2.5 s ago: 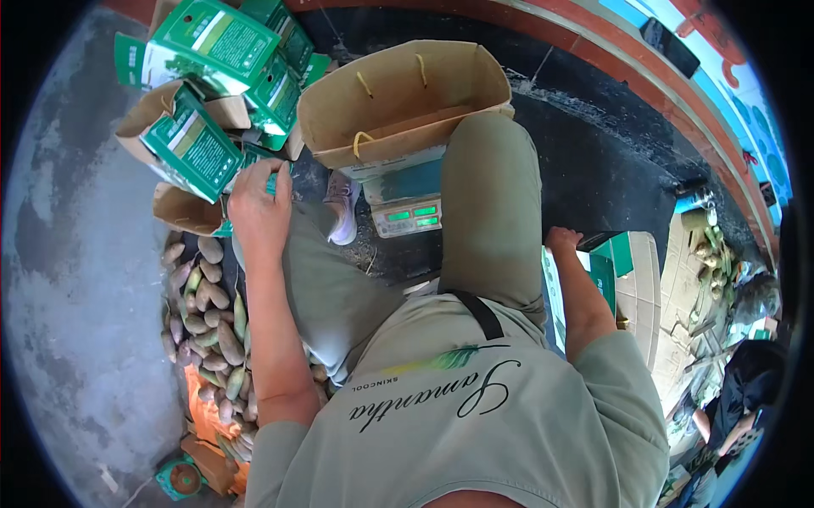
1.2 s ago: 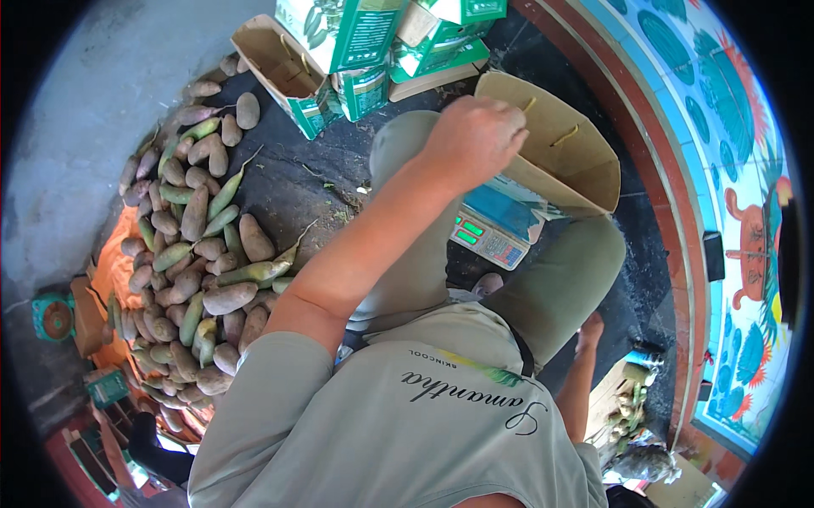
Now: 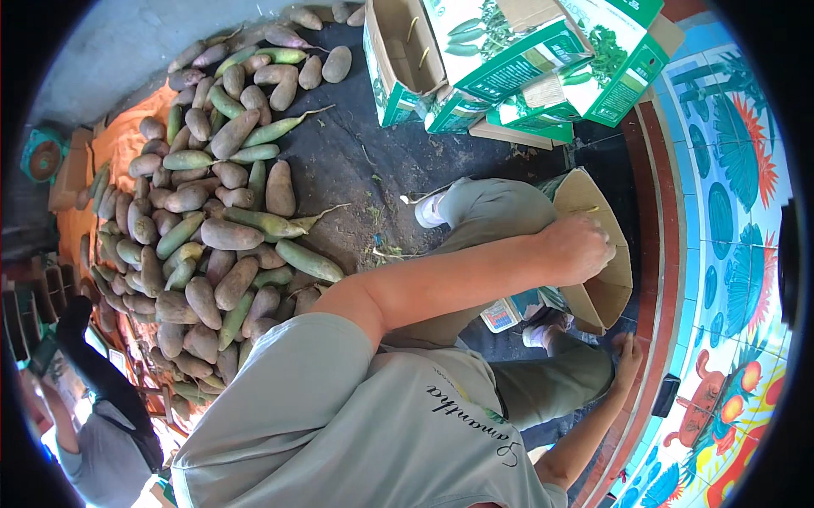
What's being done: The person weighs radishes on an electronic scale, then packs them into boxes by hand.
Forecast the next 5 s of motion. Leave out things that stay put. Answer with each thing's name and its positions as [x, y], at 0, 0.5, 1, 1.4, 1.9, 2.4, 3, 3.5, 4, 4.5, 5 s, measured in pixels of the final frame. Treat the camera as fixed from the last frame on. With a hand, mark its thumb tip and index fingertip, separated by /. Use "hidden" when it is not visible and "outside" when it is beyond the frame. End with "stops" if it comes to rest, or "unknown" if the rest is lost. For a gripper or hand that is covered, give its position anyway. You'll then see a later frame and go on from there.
open cardboard box with yellow handles: [588, 254] [583, 256] [579, 262] [581, 267] [577, 265] [580, 263] [580, 263] [580, 263] [573, 262] [558, 250] [561, 254]
long green radish with thin root: [309, 260] [309, 260] [309, 260] [309, 260] [309, 260] [311, 263] [307, 264] [326, 241] [403, 183] [651, 242] [619, 284]
left hand: [602, 264]/[594, 258] [590, 251]/[583, 244] [588, 245]/[580, 239] [593, 231]/[593, 228] [353, 219]/[349, 215] [315, 283]/[322, 264] [331, 286]/[336, 277] [334, 253]/[342, 243] [370, 173]/[356, 150] [563, 139]/[559, 119] [585, 224]/[578, 205]
right hand: [630, 334]/[621, 337] [576, 295]/[579, 288] [580, 308]/[580, 302] [592, 301]/[594, 291] [615, 300]/[617, 291] [632, 321]/[632, 318] [611, 367]/[608, 369] [624, 352]/[621, 351] [592, 302]/[597, 291] [556, 287]/[554, 284] [553, 288]/[551, 285]

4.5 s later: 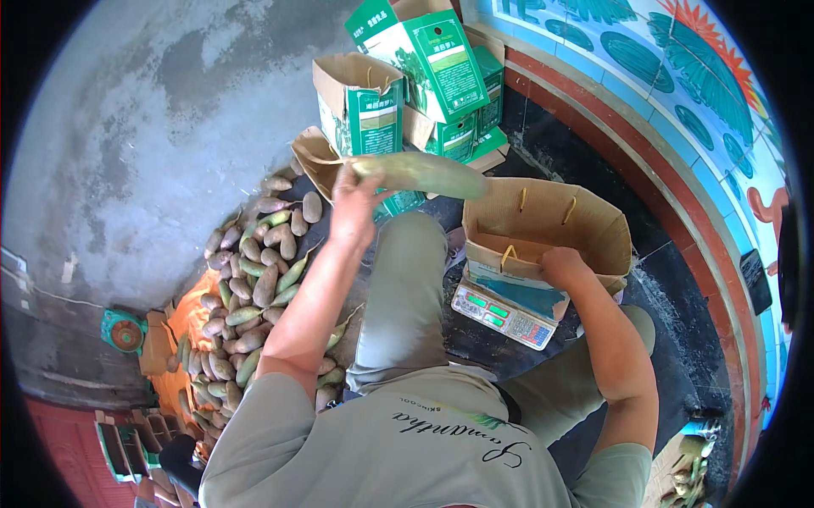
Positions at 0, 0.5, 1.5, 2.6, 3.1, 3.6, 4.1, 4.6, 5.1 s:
long green radish with thin root: [422, 174] [531, 224] hidden hidden hidden hidden hidden hidden hidden
dark brown radish: hidden hidden hidden hidden hidden [338, 403] [337, 408] [345, 323] [445, 178]
left hand: [381, 169]/[378, 158] [511, 200]/[500, 190] [551, 226]/[558, 230] [332, 381]/[326, 373] [344, 410]/[338, 391] [345, 406]/[341, 393] [342, 415]/[338, 401] [350, 323]/[334, 316] [445, 182]/[421, 161]

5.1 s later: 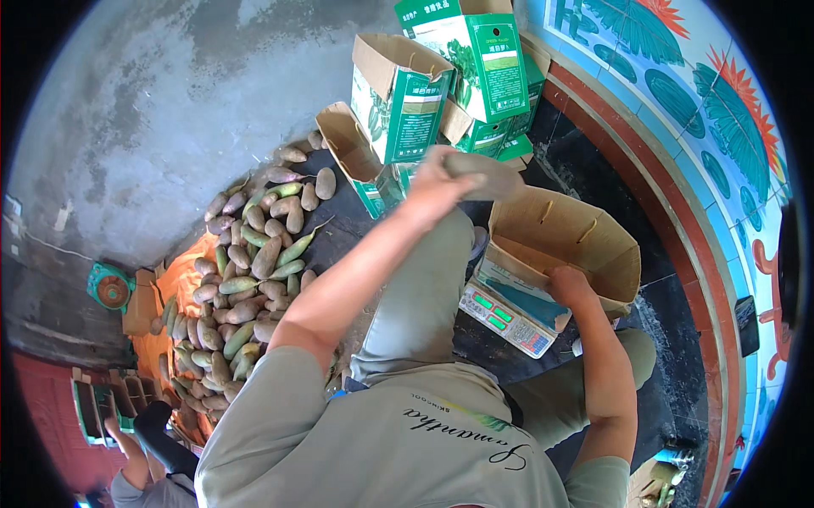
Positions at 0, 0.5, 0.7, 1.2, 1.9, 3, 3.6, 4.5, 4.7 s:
dark brown radish: [483, 175] [559, 245] hidden hidden hidden hidden hidden hidden hidden
plump greenish-brown radish: [268, 330] [268, 330] [268, 330] [268, 330] [279, 331] [299, 345] [331, 288] [540, 238] [566, 262]
left hand: [485, 180]/[461, 154] [555, 232]/[544, 215] [549, 219]/[550, 198] [331, 274]/[331, 264] [286, 341]/[276, 323] [303, 367]/[286, 340] [330, 292]/[323, 290] [551, 244]/[527, 218] [552, 239]/[544, 217]

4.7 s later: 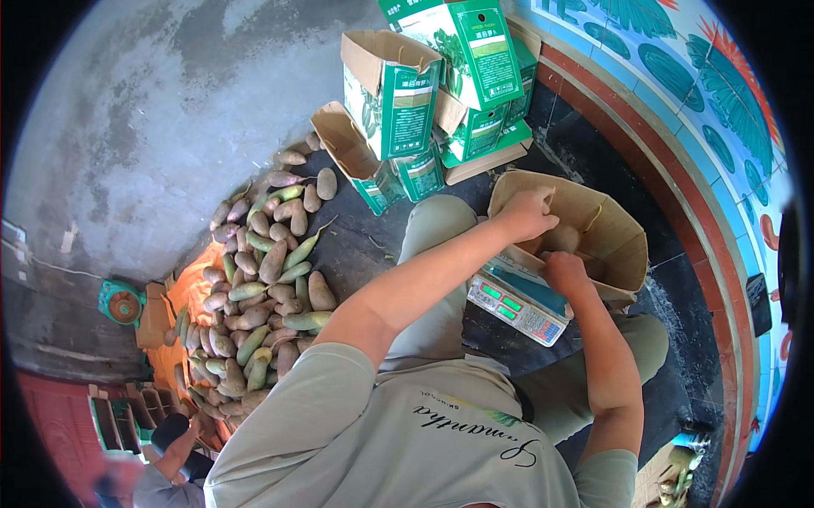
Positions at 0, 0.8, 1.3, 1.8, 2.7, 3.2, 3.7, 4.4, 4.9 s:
reddish-brown radish: [361, 378] [361, 378] [361, 378] [361, 378] [383, 333] [370, 315] [357, 325] [481, 178] [547, 229]
left hand: [558, 225]/[548, 203] [350, 333]/[348, 329] [351, 379]/[349, 372] [372, 386]/[367, 370] [393, 342]/[398, 323] [381, 348]/[379, 333] [375, 334]/[363, 321] [493, 203]/[479, 168] [507, 186]/[508, 175]
right hand: [549, 271]/[551, 269] [552, 265]/[555, 258] [555, 270]/[562, 261] [559, 273]/[560, 258] [564, 280]/[558, 262] [560, 279]/[556, 262] [551, 283]/[551, 280] [536, 275]/[535, 274] [536, 272]/[533, 272]

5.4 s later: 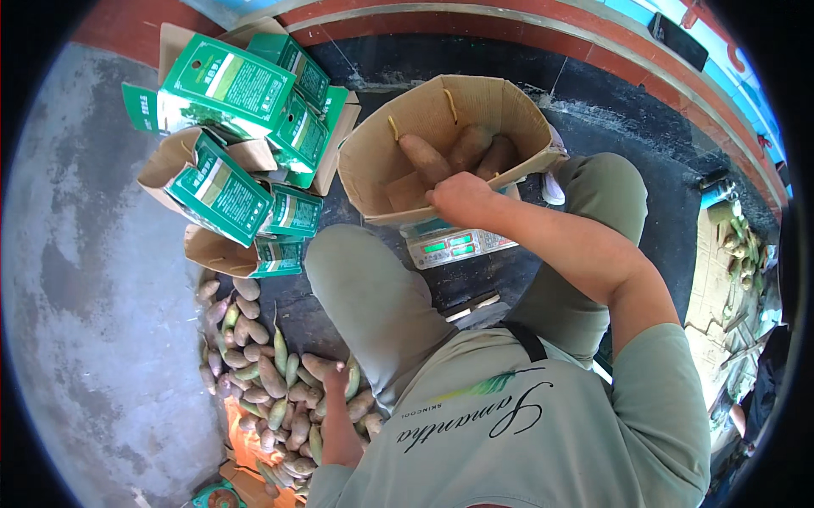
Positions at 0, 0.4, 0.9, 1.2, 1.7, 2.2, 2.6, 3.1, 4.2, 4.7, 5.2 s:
thick brown radish: hidden hidden hidden [382, 418] [386, 425] [375, 400] [262, 308] [356, 176] [389, 182] stops
left hand: [349, 367]/[343, 369] [394, 419]/[387, 413] [389, 431]/[370, 416] [392, 431]/[374, 416] [398, 435]/[381, 422] [380, 398]/[358, 391] [266, 311]/[239, 308] [364, 176]/[340, 157] unknown
right hand: [448, 207]/[448, 207] [451, 204]/[451, 199] [451, 207]/[450, 196] [453, 208]/[449, 195] [452, 210]/[448, 194] [445, 212]/[443, 196] [446, 207]/[445, 199] [431, 216]/[428, 211] [435, 212]/[435, 210] [443, 204]/[442, 203] [444, 206]/[446, 203]

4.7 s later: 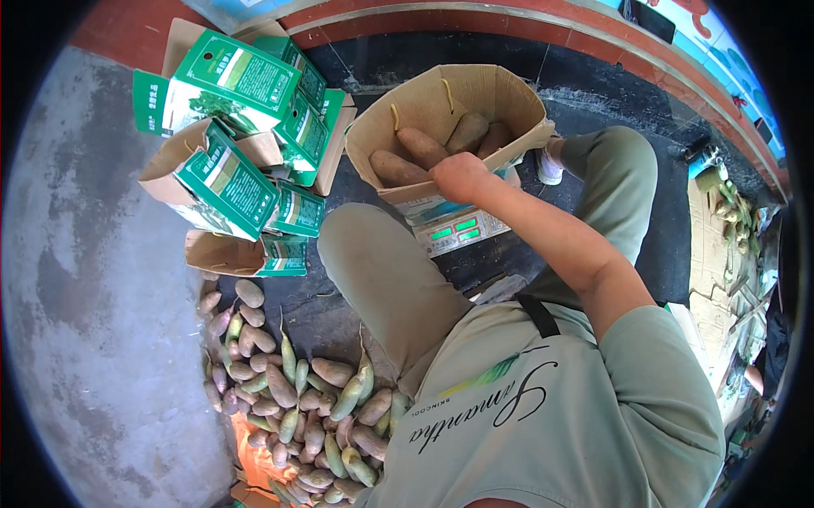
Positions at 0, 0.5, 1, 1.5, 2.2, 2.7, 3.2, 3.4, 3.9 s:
long green radish: hidden hidden hidden [355, 378] [329, 162] [436, 159] stops
right hand: [449, 184]/[447, 185] [450, 185]/[451, 184] [450, 185]/[450, 183] [447, 188]/[447, 186] [458, 186]/[457, 185] [453, 190]/[451, 189] [458, 184]/[458, 185] [466, 173]/[467, 175] [468, 172]/[466, 161]

